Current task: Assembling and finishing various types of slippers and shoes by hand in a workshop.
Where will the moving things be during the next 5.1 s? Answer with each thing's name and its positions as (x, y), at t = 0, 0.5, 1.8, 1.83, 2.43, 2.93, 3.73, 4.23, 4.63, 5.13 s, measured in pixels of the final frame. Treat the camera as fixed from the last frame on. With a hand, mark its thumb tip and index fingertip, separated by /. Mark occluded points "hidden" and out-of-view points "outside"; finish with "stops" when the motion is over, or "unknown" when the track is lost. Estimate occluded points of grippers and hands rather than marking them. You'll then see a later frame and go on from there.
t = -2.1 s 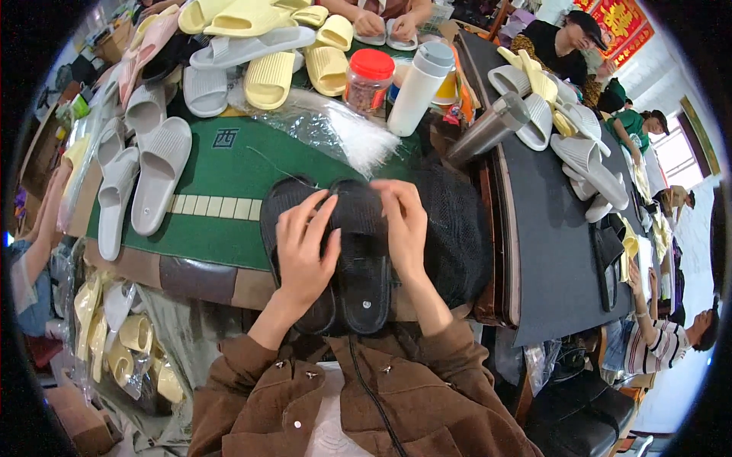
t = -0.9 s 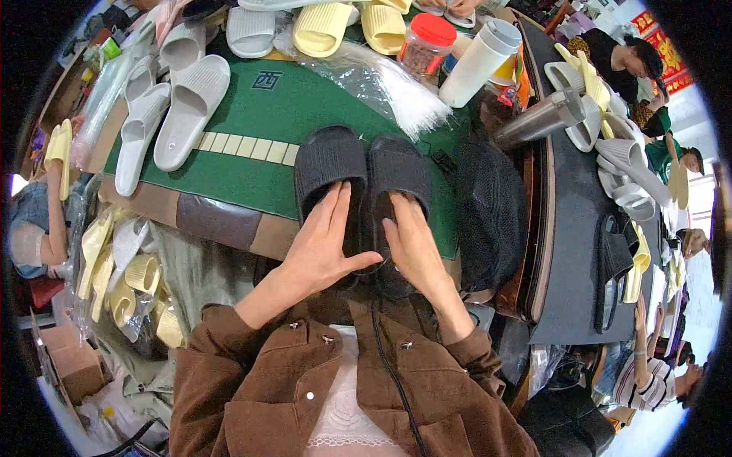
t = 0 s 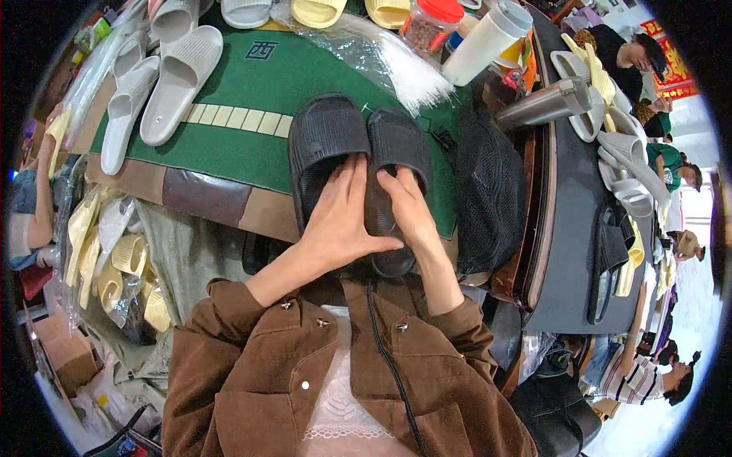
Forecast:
black ribbed slipper: (327, 174) (328, 179) (334, 188) stops
black ribbed slipper: (604, 263) (604, 263) (604, 263) (604, 263) (604, 263) (604, 263) (604, 263) (604, 263) (604, 263) (593, 238)
thin plastic loop fastener: hidden (363, 105) (361, 112) (365, 112) (395, 100) (395, 96) (380, 96) hidden hidden hidden
left hand: (391, 236)/(356, 155) (377, 201)/(355, 149) (383, 195)/(360, 166) (382, 196)/(362, 167) (393, 106)/(394, 94) (383, 96)/(385, 99) (380, 101)/(380, 99) (379, 105)/(382, 76) (373, 101)/(380, 81) (378, 106)/(384, 97)
right hand: (380, 175)/(383, 155) (372, 192)/(382, 162) (357, 91)/(356, 91) (362, 91)/(359, 93) (408, 94)/(398, 96) (407, 98)/(404, 91) (386, 100)/(382, 86) (448, 94)/(432, 85) (625, 256)/(621, 241) (613, 243)/(617, 242)

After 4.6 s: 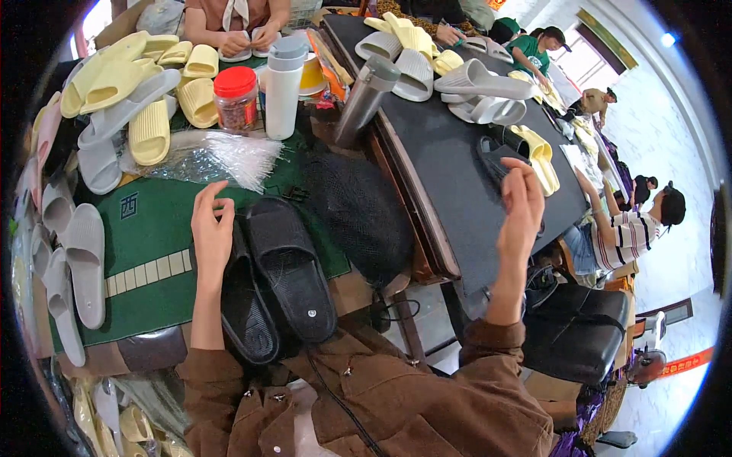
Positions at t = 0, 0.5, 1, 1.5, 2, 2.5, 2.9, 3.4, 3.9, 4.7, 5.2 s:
black ribbed slipper: (239, 291) (239, 291) (239, 291) (233, 279) (143, 283) (50, 306) (49, 314) stops
black ribbed slipper with size sticker: (287, 267) (287, 267) (287, 267) (287, 267) (192, 263) (70, 276) (64, 286) stops
black ribbed slipper: (494, 166) (495, 170) (481, 196) (460, 231) (465, 227) (365, 267) (229, 273) (223, 306) (220, 290) (227, 297) (224, 295)
black ribbed slipper with size sticker: (516, 146) (516, 151) (507, 184) (482, 190) (481, 185) (369, 202) (226, 228) (240, 251) (240, 251) (284, 265) (282, 265)
thin plastic loop fastener: hidden (468, 199) (463, 240) hidden hidden hidden hidden (258, 213) (258, 211) (256, 208) (244, 230)
left hand: (225, 201)/(221, 181) (231, 202)/(232, 190) (231, 203)/(233, 193) (284, 310)/(270, 269) (175, 274)/(172, 273) (58, 287)/(50, 276) (101, 279)/(87, 255) (219, 276)/(194, 242) (233, 243)/(223, 212) (236, 253)/(233, 233) (184, 254)/(183, 248)
right hand: (515, 170)/(504, 161) (516, 159)/(520, 155) (504, 180)/(511, 182) (496, 213)/(498, 210) (499, 213)/(495, 199) (427, 232)/(431, 227) (255, 234)/(264, 227) (284, 210)/(266, 204) (423, 0)/outside (277, 194)/(273, 192) (316, 191)/(310, 191)

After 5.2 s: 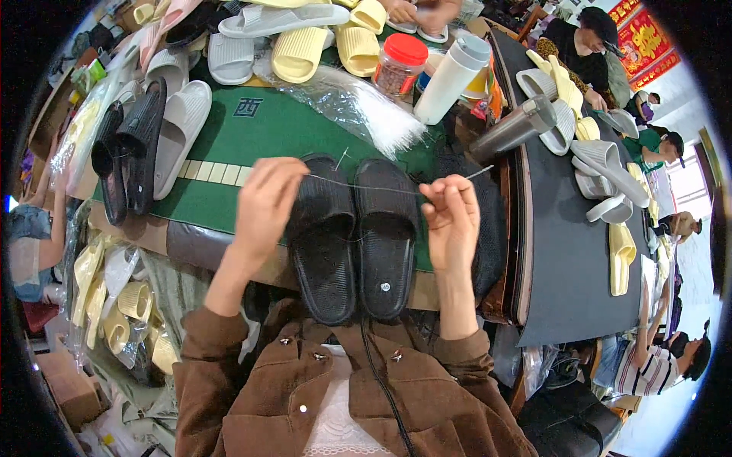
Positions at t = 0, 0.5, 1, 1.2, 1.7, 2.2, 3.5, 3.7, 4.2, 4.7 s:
thin plastic loop fastener: (372, 187) (394, 345) (379, 166) (372, 158) (364, 159) (370, 161) (355, 144) (335, 153) (334, 154) (360, 137)
left hand: (298, 178)/(299, 172) (329, 307)/(336, 295) (371, 250)/(333, 204) (378, 236)/(344, 203) (371, 228)/(347, 210) (380, 250)/(350, 208) (378, 231)/(351, 217) (379, 232)/(353, 221) (365, 249)/(345, 217) (357, 138)/(356, 133)
right hand: (452, 188)/(447, 185) (415, 269)/(406, 266) (372, 224)/(373, 217) (370, 217)/(368, 219) (370, 218)/(369, 226) (370, 216)/(364, 225) (354, 133)/(349, 118) (340, 157)/(329, 141) (348, 143)/(347, 136) (362, 148)/(365, 143)

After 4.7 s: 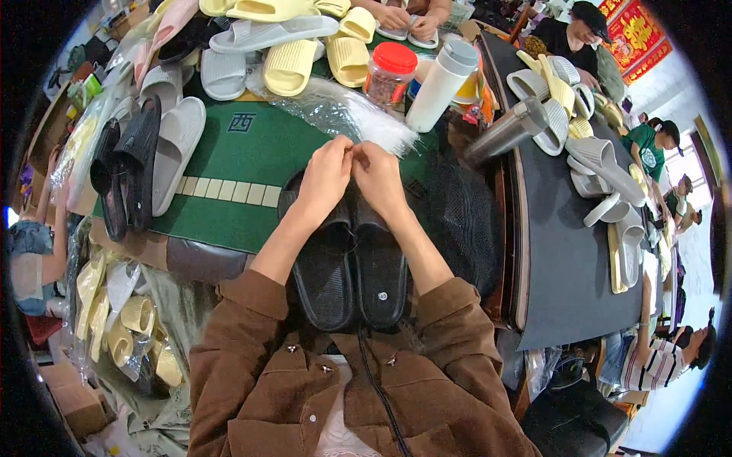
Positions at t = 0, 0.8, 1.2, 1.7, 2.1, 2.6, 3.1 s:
right hand: (354, 159)/(357, 154) (354, 154)/(356, 146) (356, 155)/(350, 143) (356, 154)/(351, 146) (373, 141)/(364, 137) (481, 175)/(455, 181) (602, 221)/(604, 223)

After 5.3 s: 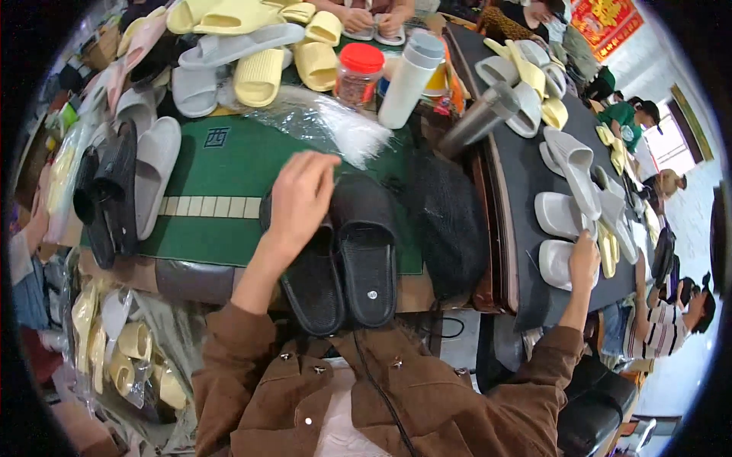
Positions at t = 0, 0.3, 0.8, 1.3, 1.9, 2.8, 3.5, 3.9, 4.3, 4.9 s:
black ribbed slipper: (305, 259) (299, 243) (302, 244) (95, 170) (83, 179) stops
black ribbed slipper with size sticker: (366, 248) (366, 248) (360, 240) (149, 155) (110, 163) (112, 155) stops
light grey ribbed slipper: (564, 215) (553, 241) (548, 262) (498, 241) (298, 224) (288, 235) (296, 246) (304, 248) stops
light grey ribbed slipper with size sticker: (563, 264) (554, 295) (549, 320) (531, 259) (369, 233) (376, 243) stops
thin plastic loop fastener: hidden hidden hidden hidden (426, 256) (367, 202) (332, 171) (278, 166) (287, 165) (368, 212)
left hand: (329, 173)/(332, 167) (343, 280)/(337, 252) (359, 251)/(343, 229) (120, 151)/(119, 135) (90, 148)/(82, 133) (331, 225)/(333, 193) (345, 225)/(344, 200) (355, 235)/(351, 201) (353, 234)/(339, 201) (360, 220)/(362, 205)
right hand: (582, 241)/(582, 240) (579, 264)/(579, 250) (574, 283)/(573, 255) (537, 264)/(535, 239) (345, 229)/(342, 212) (442, 95)/(415, 44) (385, 156)/(389, 144) (366, 150)/(367, 148) (382, 137)/(379, 131) (394, 199)/(376, 197)

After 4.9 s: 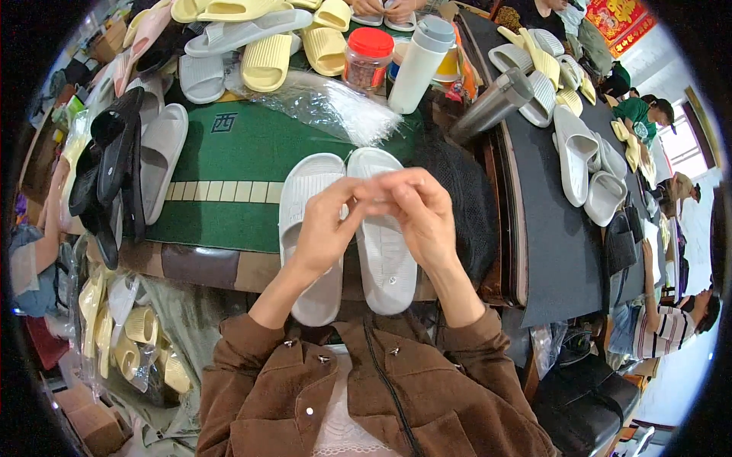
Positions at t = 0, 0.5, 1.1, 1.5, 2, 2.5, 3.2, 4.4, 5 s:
thin plastic loop fastener: (375, 197) (410, 277) (431, 319) (381, 321) (358, 149) (356, 149) (349, 155) (343, 161) (355, 152)
left hand: (367, 205)/(369, 189) (387, 276)/(406, 243) (318, 296)/(326, 286) (321, 272)/(322, 249) (364, 251)/(328, 215) (371, 243)/(335, 214) (358, 238)/(340, 243) (356, 247)/(340, 227) (348, 159)/(351, 156)
right hand: (401, 183)/(383, 181) (456, 275)/(441, 278) (508, 246)/(532, 215) (408, 266)/(405, 250) (374, 223)/(372, 218) (363, 194)/(376, 160) (394, 230)/(384, 227) (343, 147)/(346, 152) (359, 145)/(358, 150)

